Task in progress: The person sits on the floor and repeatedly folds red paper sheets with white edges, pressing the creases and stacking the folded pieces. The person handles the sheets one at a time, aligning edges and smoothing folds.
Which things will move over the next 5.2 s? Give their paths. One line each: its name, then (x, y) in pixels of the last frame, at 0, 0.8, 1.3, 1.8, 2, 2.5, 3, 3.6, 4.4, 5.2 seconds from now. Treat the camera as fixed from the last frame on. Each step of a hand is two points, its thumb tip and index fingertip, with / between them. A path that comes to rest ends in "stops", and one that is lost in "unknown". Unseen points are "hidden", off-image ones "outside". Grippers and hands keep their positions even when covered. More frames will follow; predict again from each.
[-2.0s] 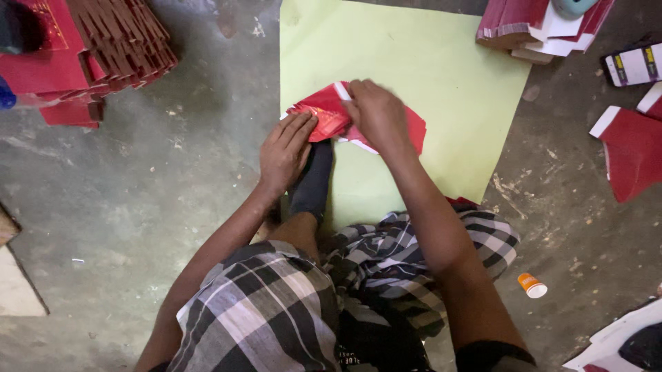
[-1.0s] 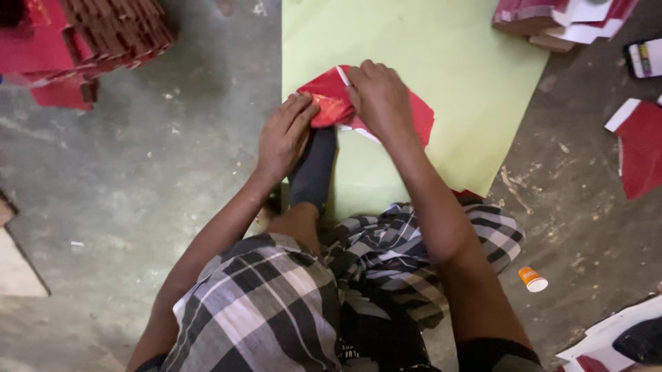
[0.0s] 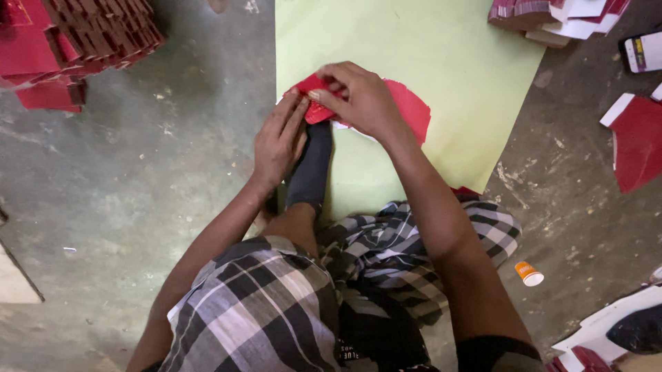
left hand: (301, 126)/(304, 100) (306, 123)/(303, 99) (305, 122)/(301, 101) (304, 123)/(300, 101) (301, 120)/(298, 96) (310, 117)/(300, 84) (305, 116)/(297, 85) (304, 111)/(297, 94) (306, 91)/(305, 83) (313, 111)/(315, 72)
right hand: (318, 95)/(322, 77) (318, 91)/(326, 74) (314, 89)/(325, 71) (313, 91)/(318, 76) (320, 84)/(322, 72) (313, 93)/(323, 79) (316, 87)/(323, 76) (309, 97)/(320, 71) (339, 90)/(328, 71) (300, 152)/(297, 136)

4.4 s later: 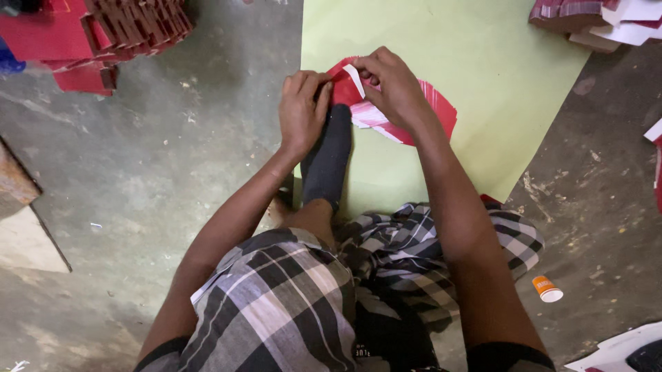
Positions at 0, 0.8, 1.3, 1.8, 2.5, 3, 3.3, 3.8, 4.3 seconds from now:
bundle of red paper sheets with white edges: (385, 102) (389, 105) (386, 103) (377, 99) (393, 111) (385, 111) (383, 112) (417, 153) (404, 142)
left hand: (329, 85)/(328, 77) (335, 106)/(340, 67) (349, 95)/(336, 61) (349, 95)/(331, 56) (359, 123)/(366, 98) (354, 119)/(371, 83) (384, 127)/(371, 105) (418, 165)/(408, 142) (397, 155)/(388, 125)
right hand: (362, 86)/(353, 66) (318, 147)/(317, 131) (418, 62)/(390, 83) (384, 117)/(416, 76) (401, 146)/(451, 95) (441, 94)/(429, 56) (414, 71)/(385, 97) (472, 135)/(438, 129) (468, 122)/(438, 85)

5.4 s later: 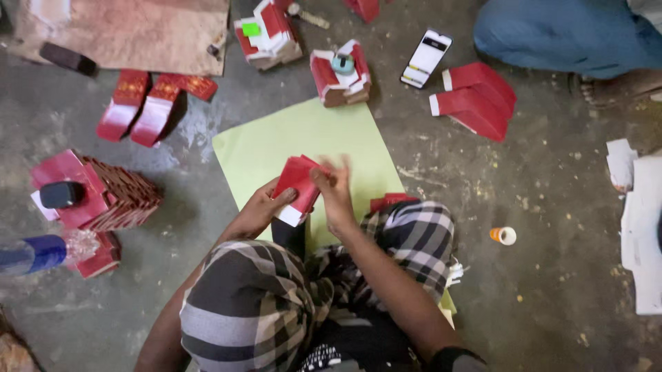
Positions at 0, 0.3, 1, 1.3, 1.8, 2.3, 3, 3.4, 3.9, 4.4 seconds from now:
bundle of red paper sheets with white edges: (299, 187) (299, 197) (307, 198) (309, 194) (296, 190) stops
left hand: (295, 192)/(303, 184) (292, 202)/(301, 202) (298, 209)/(302, 208) (304, 201)/(304, 187) (291, 207)/(284, 184) (294, 186)/(294, 183) (288, 188)/(294, 185) (287, 187)/(288, 182) (292, 188)/(292, 183) (307, 205)/(289, 178)
right hand: (318, 172)/(342, 148) (303, 189)/(329, 153) (327, 187)/(333, 159) (330, 183)/(337, 162) (321, 191)/(336, 158) (318, 193)/(329, 168) (305, 191)/(312, 164) (331, 186)/(330, 164) (318, 202)/(328, 170) (319, 200)/(339, 175)

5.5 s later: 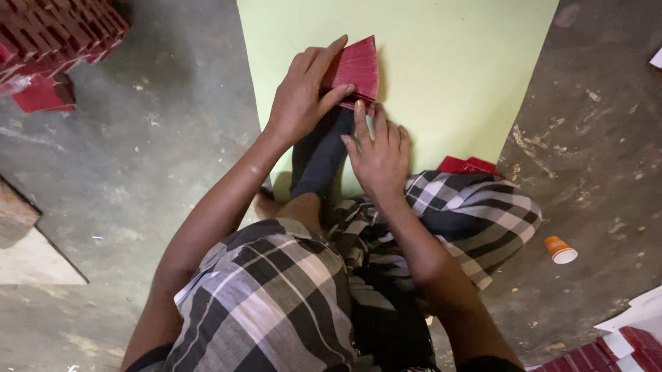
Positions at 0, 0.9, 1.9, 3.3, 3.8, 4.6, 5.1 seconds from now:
bundle of red paper sheets with white edges: (350, 72) (335, 83) (350, 88) (352, 77) (377, 93) (349, 91) (357, 92)
left hand: (352, 90)/(341, 36) (330, 102)/(325, 62) (315, 66)/(339, 69) (357, 77)/(349, 72) (374, 112)/(361, 84) (342, 83)/(339, 70) (335, 71)/(338, 75)
right hand: (345, 138)/(361, 103) (386, 109)/(418, 65) (366, 101)/(407, 58) (417, 51)/(426, 19) (426, 41)/(408, 50) (390, 90)/(418, 53) (406, 70)/(380, 51)

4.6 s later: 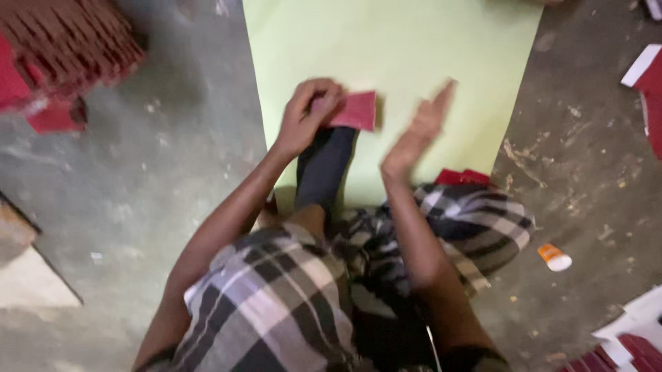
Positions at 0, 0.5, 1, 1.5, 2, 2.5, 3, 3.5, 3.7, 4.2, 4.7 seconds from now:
bundle of red paper sheets with white edges: (348, 110) (355, 110) (365, 92) (527, 86) (613, 175) (547, 217) (579, 220) (536, 203) (550, 205) (554, 207) (561, 204)
left hand: (341, 101)/(338, 90) (334, 91)/(337, 95) (361, 112)/(346, 96) (509, 75)/(529, 35) (584, 184)/(593, 133) (535, 216)/(539, 200) (544, 208)/(553, 189) (531, 210)/(537, 194) (535, 201)/(534, 192) (521, 202)/(530, 188) (535, 200)/(529, 189)
right hand: (386, 107)/(411, 74) (402, 90)/(375, 72) (414, 78)/(376, 84) (541, 139)/(538, 78) (611, 231)/(631, 218) (548, 219)/(612, 208) (588, 271)/(636, 221) (532, 205)/(563, 210) (539, 214)/(582, 207) (537, 220)/(552, 207) (551, 206)/(564, 200)

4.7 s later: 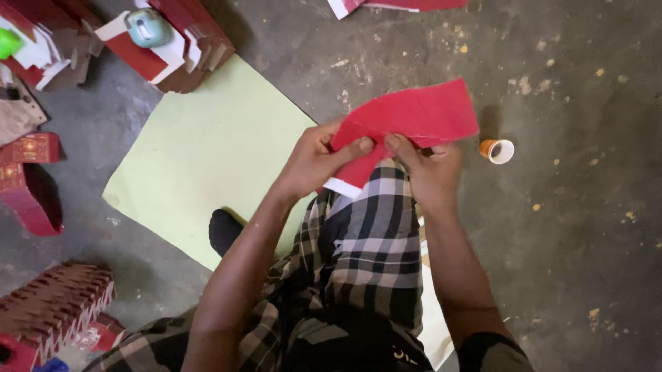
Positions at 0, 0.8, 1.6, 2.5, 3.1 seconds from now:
bundle of red paper sheets with white edges: (399, 124) (410, 43) (402, 43) stops
left hand: (370, 144)/(376, 134) (389, 66)/(389, 32) (374, 55)/(388, 32) (375, 59)/(385, 33) (374, 56)/(386, 22)
right hand: (390, 135)/(395, 121) (403, 46)/(408, 44) (400, 44)/(406, 44) (414, 53)/(419, 58) (431, 68)/(443, 84)

